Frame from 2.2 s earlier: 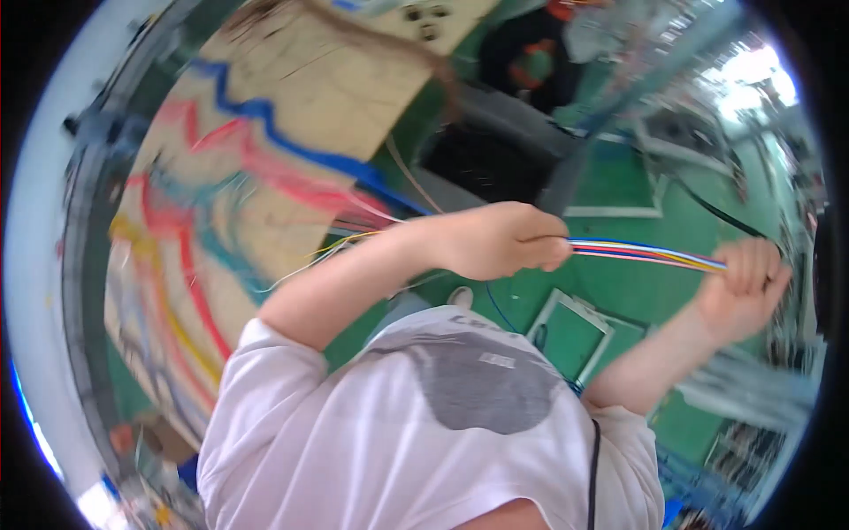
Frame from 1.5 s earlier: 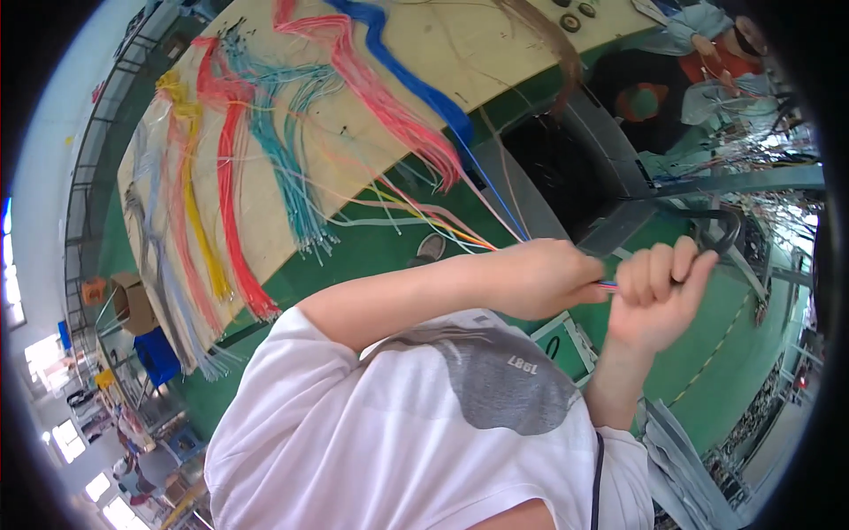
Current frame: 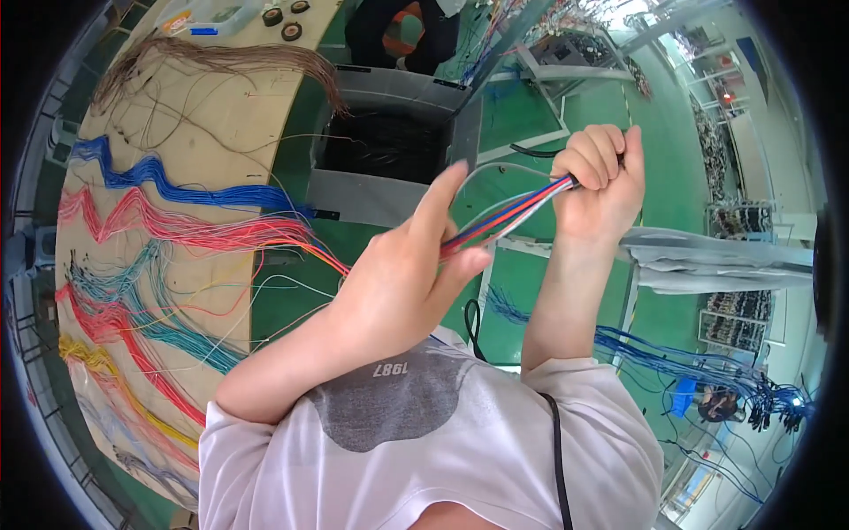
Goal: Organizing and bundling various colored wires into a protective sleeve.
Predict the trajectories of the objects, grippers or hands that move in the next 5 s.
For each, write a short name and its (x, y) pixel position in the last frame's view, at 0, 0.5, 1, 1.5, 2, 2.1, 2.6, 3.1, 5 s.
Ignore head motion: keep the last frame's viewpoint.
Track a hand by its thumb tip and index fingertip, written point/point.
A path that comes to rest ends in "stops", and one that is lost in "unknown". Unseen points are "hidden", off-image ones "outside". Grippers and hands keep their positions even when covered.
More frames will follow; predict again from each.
multicolored wire harness with black sleeve: (537, 199) (553, 211) (539, 204) (544, 206) (559, 196) (569, 201) (574, 211) (514, 253) outside
left hand: (481, 252)/(470, 203) (514, 238)/(500, 254) (506, 224)/(490, 242) (498, 214)/(488, 242) (523, 228)/(520, 209) (522, 225)/(515, 211) (520, 227)/(506, 253) (529, 279)/(510, 289) outside
right hand: (638, 128)/(625, 154) (648, 162)/(627, 186) (623, 161)/(607, 188) (634, 149)/(617, 180) (666, 154)/(642, 184) (678, 161)/(654, 191) (689, 160)/(662, 199) (628, 129)/(614, 187) unknown

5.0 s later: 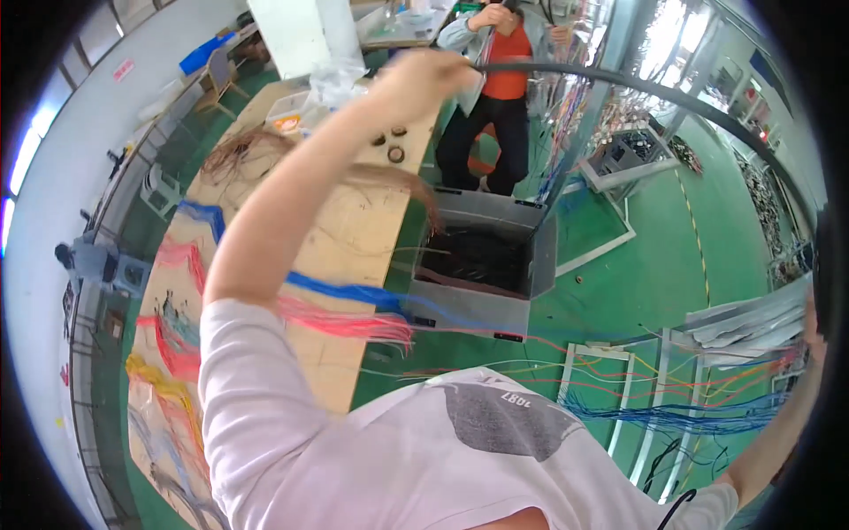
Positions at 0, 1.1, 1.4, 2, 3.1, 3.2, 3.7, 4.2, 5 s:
multicolored wire harness with black sleeve: (670, 93) hidden hidden (613, 12) (613, 12) (616, 10) (609, 3) (628, 13) (613, 1)
long blue branched wire: hidden hidden hidden (788, 236) (786, 282) (786, 260) hidden (714, 507) hidden

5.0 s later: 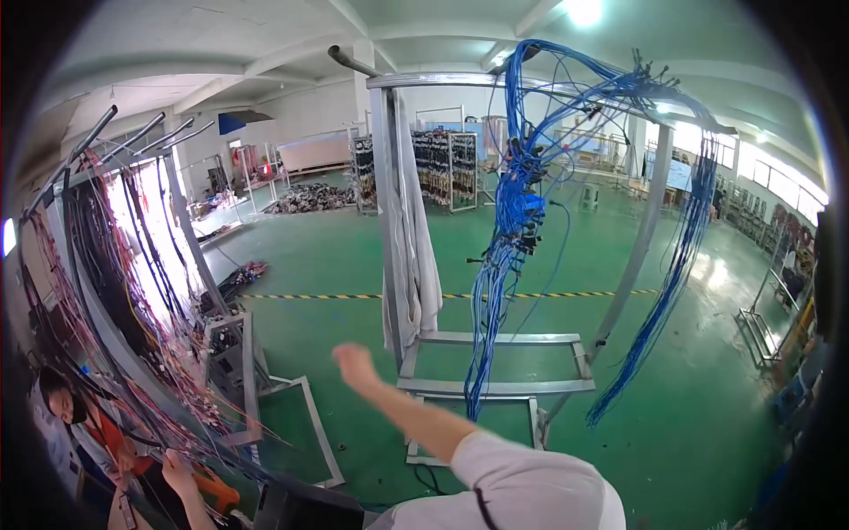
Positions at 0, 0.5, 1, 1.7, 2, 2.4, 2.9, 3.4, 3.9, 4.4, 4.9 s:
multicolored wire harness with black sleeve: (82, 318) (81, 320) (130, 403) (137, 412) (167, 385) stops
long blue branched wire: (564, 238) hidden hidden (327, 485) (340, 457) (346, 428) (373, 424) (413, 420) (303, 451) hidden hidden
left hand: (168, 449)/(180, 461) (153, 453)/(165, 467) (180, 474)/(188, 481) (233, 491)/(214, 485) (294, 491)/(287, 492) (235, 482)/(229, 483) (332, 468)/(318, 444) (205, 523)/outside (335, 425)/(327, 418) outside outside
right hand: (340, 354)/(337, 357) (375, 451)/(355, 443) (464, 369)/(468, 369) (336, 494)/(333, 492) (383, 443)/(381, 440) (495, 334)/(481, 328) (400, 430)/(401, 429) (514, 380)/(515, 377) (352, 426)/(343, 415) outside unknown

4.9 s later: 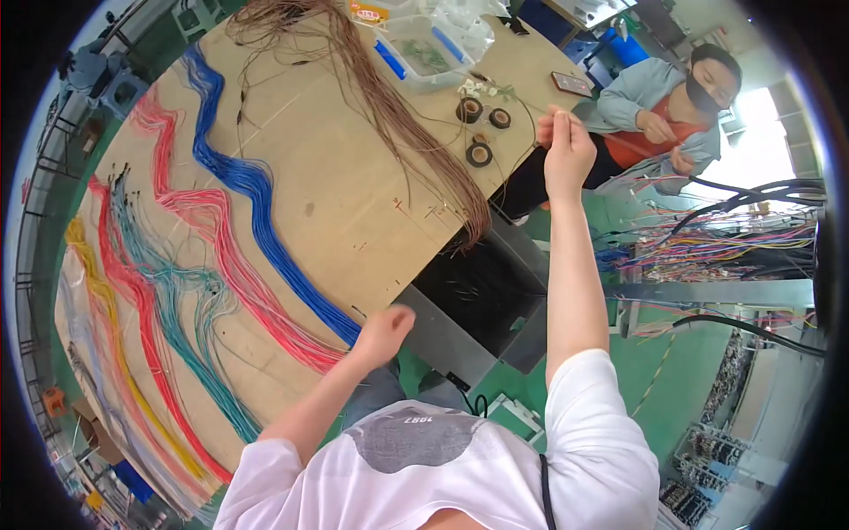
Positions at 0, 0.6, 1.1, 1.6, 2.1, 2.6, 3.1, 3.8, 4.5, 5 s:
bunch of assorted colored wires: (533, 122) (521, 197) (479, 237) (442, 272) (444, 301) (404, 351) (392, 362) (352, 345) (328, 386) (358, 365)
left hand: (414, 317)/(412, 317) (476, 165)/(490, 178) (360, 273)/(368, 274) (437, 297)/(447, 296) (391, 395)/(398, 400) (403, 379)/(410, 381) (402, 380)/(411, 384) (341, 360)/(346, 352) (330, 417)/(342, 419) (359, 397)/(370, 401)
right hand: (555, 118)/(544, 117) (593, 196)/(575, 196) (549, 283)/(544, 278) (450, 243)/(442, 253) (485, 137)/(466, 145) (390, 300)/(387, 309) (380, 328)/(379, 337) (363, 320)/(370, 321) (341, 343)/(338, 359) (352, 364)/(347, 376)

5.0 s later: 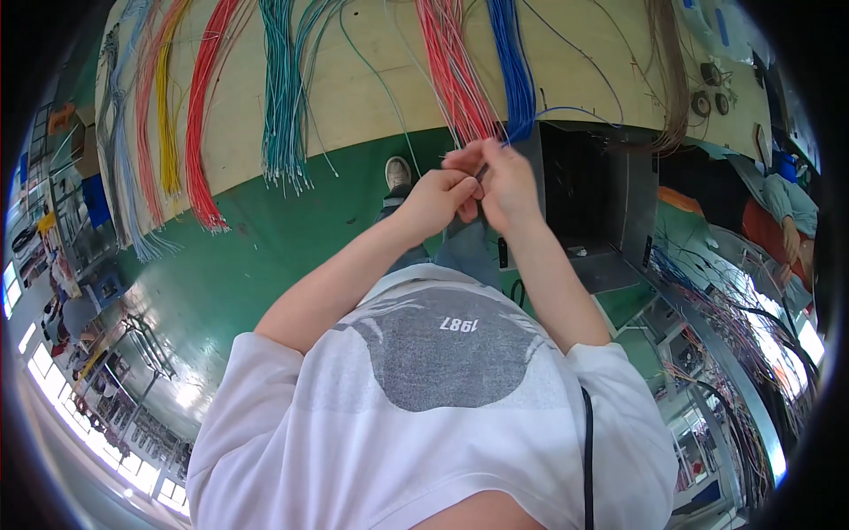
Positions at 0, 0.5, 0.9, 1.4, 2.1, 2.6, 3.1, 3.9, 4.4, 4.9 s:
bunch of assorted colored wires: (501, 143) (475, 74) (463, 83) (382, 134) (368, 138) (361, 147) (265, 187) (240, 136) (242, 142) (213, 142)
left hand: (468, 178)/(472, 192) (428, 78)/(422, 90) (399, 104)/(411, 110) (357, 106)/(373, 113) (347, 188)/(359, 187) (320, 172)/(334, 171) (212, 173)/(205, 171) (206, 144)/(203, 141) (178, 158)/(177, 158) (204, 177)/(210, 174)
right hand: (498, 136)/(480, 144) (454, 105)/(466, 112) (469, 71)/(464, 85) (376, 137)/(380, 156) (348, 140)/(346, 162) (344, 144)/(335, 164) (250, 196)/(265, 223) (233, 147)/(229, 163) (236, 150)/(231, 166) (206, 145)/(203, 162)

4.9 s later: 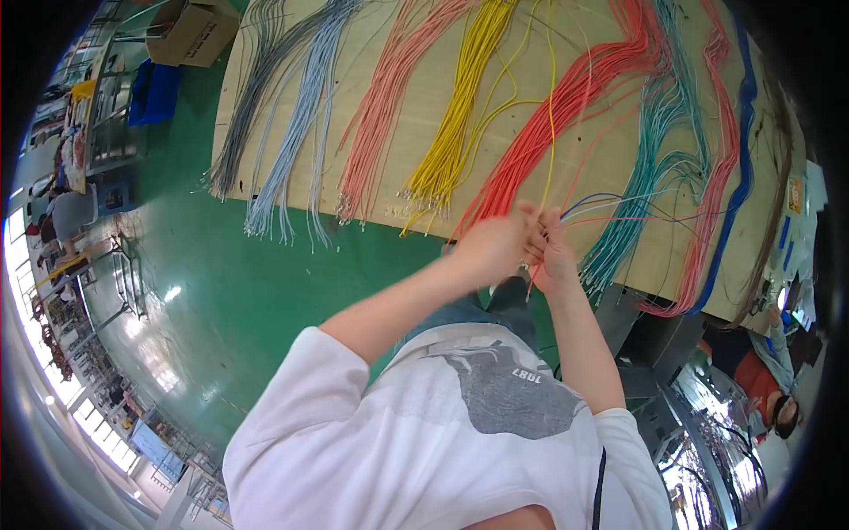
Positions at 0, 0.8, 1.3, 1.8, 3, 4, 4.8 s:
bunch of assorted colored wires: (568, 215) (565, 198) (577, 196) (580, 188) (571, 225) (676, 415) (699, 396)
left hand: (518, 232)/(510, 225) (496, 196)/(519, 204) (314, 138)/(310, 132) (296, 111)/(296, 108) (509, 181)/(514, 197) (669, 429)/(680, 420) (685, 399)/(681, 400)
right hand: (555, 207)/(530, 216) (549, 182)/(537, 210) (556, 188)/(559, 218) (559, 183)/(562, 212) (561, 223)/(542, 235) (669, 428)/(664, 419) (702, 405)/(701, 391)

